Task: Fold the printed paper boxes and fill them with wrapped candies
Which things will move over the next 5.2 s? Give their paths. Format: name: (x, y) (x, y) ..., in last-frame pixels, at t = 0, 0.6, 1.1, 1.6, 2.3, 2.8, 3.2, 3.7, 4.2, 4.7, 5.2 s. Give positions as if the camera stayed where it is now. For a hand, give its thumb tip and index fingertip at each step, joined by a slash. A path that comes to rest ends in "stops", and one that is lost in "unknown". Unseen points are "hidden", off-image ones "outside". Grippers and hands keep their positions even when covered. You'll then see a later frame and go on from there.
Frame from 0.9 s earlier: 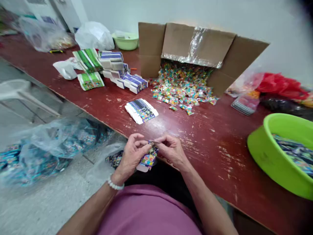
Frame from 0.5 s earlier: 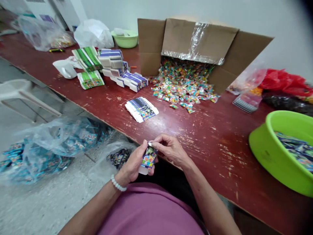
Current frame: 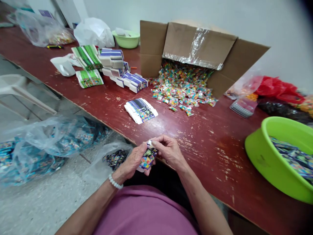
colorful printed paper box: (148, 157) (149, 154) (140, 143) (149, 145) (151, 153) (151, 162) (150, 161) (148, 160) stops
wrapped candy: (189, 112) (189, 112) (189, 113) (166, 142) hidden hidden hidden hidden hidden hidden hidden
left hand: (148, 143)/(157, 153) (151, 143)/(155, 139) (144, 140)/(141, 133) (147, 141)/(141, 136) (150, 156)/(146, 146) (155, 154)/(161, 152) (151, 144)/(157, 154) (150, 142)/(159, 152) (150, 145)/(156, 150) (148, 141)/(159, 144) (147, 141)/(157, 154)
right hand: (152, 142)/(153, 145) (157, 139)/(156, 142) (185, 114)/(188, 114) (170, 142)/(173, 140) (163, 150)/(166, 151) (163, 148)/(163, 140) (157, 153)/(156, 151) (156, 154)/(156, 145) (155, 152)/(156, 151) (152, 157)/(153, 157) (150, 151)/(150, 152)

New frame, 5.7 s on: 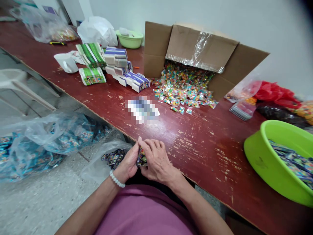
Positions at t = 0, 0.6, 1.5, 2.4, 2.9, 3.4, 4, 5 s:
colorful printed paper box: (149, 113) (148, 112) (148, 151) (153, 147) (150, 156) (147, 153) (145, 151) (129, 161)
wrapped candy: hidden hidden (183, 109) (183, 109) (183, 109) (183, 109) (183, 109) (180, 116)
left hand: (143, 137)/(150, 140) (113, 145)/(109, 143) (150, 155)/(161, 155) (152, 147)/(143, 134) (152, 147)/(149, 142) (147, 137)/(153, 145) (147, 136)/(154, 141) (130, 167)/(133, 159)
right hand: (144, 164)/(139, 138) (150, 116)/(157, 109) (154, 136)/(153, 135) (156, 139)/(158, 134) (155, 143)/(155, 142) (153, 142)/(154, 144) (151, 146)/(147, 144) (183, 113)/(184, 117)

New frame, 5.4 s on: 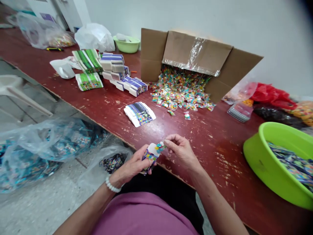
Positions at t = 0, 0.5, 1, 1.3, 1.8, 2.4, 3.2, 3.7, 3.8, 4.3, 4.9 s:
colorful printed paper box: (149, 159) (146, 164) (142, 165) (144, 166) (143, 165) (141, 165) (108, 161) hidden hidden hidden hidden
colorful printed paper box: hidden hidden hidden hidden hidden (144, 118) (144, 118) (145, 118) (146, 118) (153, 130) (158, 166)
left hand: (155, 162)/(156, 155) (148, 147)/(155, 157) (146, 149)/(150, 151) (148, 148)/(152, 150) (148, 147)/(154, 147) (147, 147)/(155, 147) (107, 154)/(112, 153) (108, 152)/(107, 151) (109, 151)/(106, 149) (148, 131)/(149, 132) (163, 166)/(168, 166)
right hand: (164, 141)/(166, 143) (161, 147)/(160, 143) (154, 151)/(153, 144) (151, 154)/(149, 153) (147, 156)/(147, 155) (147, 155)/(146, 157) (146, 119)/(153, 117) (154, 116)/(156, 117) (156, 117)/(157, 119) (164, 126)/(165, 127) (160, 147)/(158, 147)

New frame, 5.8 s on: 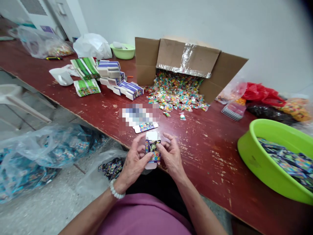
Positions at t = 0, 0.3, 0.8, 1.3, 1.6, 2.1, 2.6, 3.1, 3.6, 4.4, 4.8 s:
colorful printed paper box: (153, 151) (151, 159) (149, 158) (148, 160) (146, 158) (139, 153) (141, 146) (146, 162) (143, 163) stops
wrapped candy: (182, 116) (182, 116) (182, 116) (182, 116) (182, 116) (182, 115) (157, 149) hidden hidden hidden hidden
left hand: (154, 154)/(147, 136) (153, 151)/(152, 145) (151, 147)/(153, 146) (149, 143)/(158, 152) (150, 144)/(154, 143) (144, 151)/(141, 144) (141, 146)/(135, 143) (152, 164)/(154, 154) (146, 147)/(152, 154) (144, 143)/(155, 154) (147, 146)/(155, 154)
right hand: (157, 144)/(161, 135) (157, 145)/(157, 147) (156, 146)/(156, 147) (153, 146)/(154, 147) (153, 148)/(149, 150) (180, 116)/(183, 116) (160, 149)/(158, 148) (155, 149)/(152, 150) (151, 152)/(149, 150) (152, 152)/(151, 153) (153, 151)/(151, 148)

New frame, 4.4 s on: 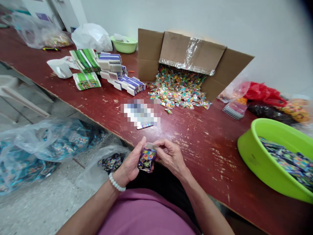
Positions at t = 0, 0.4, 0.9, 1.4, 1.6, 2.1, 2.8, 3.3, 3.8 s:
colorful printed paper box: (147, 159) (148, 160) (146, 162) (146, 158) (145, 158) (137, 160) hidden hidden hidden
left hand: (147, 138)/(157, 150) (150, 142)/(157, 150) (149, 141)/(156, 148) (144, 138)/(157, 147) (144, 139)/(155, 150) (140, 145)/(145, 147) (118, 141)/(117, 135) (142, 120)/(143, 113) (145, 122)/(145, 116)
right hand: (155, 147)/(153, 148) (156, 147)/(154, 144) (153, 153)/(150, 152) (149, 149)/(148, 149) (149, 149)/(149, 149) (142, 155)/(141, 149) (153, 123)/(158, 120) (152, 125)/(155, 118) (148, 126)/(150, 116)

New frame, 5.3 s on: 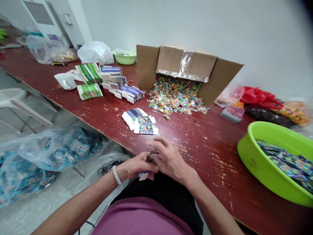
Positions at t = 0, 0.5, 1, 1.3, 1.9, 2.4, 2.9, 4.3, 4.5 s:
colorful printed paper box: (148, 166) (147, 157) (149, 155) (149, 159) (142, 165) (145, 164) (144, 170) (130, 168) (127, 172)
left hand: (161, 170)/(158, 169) (161, 161)/(157, 160) (153, 153)/(147, 138) (152, 152)/(150, 146) (145, 147)/(153, 152) (149, 149)/(156, 148) (150, 161)/(150, 160) (140, 172)/(145, 163) (134, 158)/(145, 166)
right hand: (155, 154)/(148, 147) (152, 153)/(152, 145) (154, 147)/(160, 138) (155, 147)/(155, 149) (152, 151)/(151, 152) (152, 150)/(153, 153) (166, 122)/(165, 120) (145, 154)/(144, 148) (142, 159)/(144, 151)

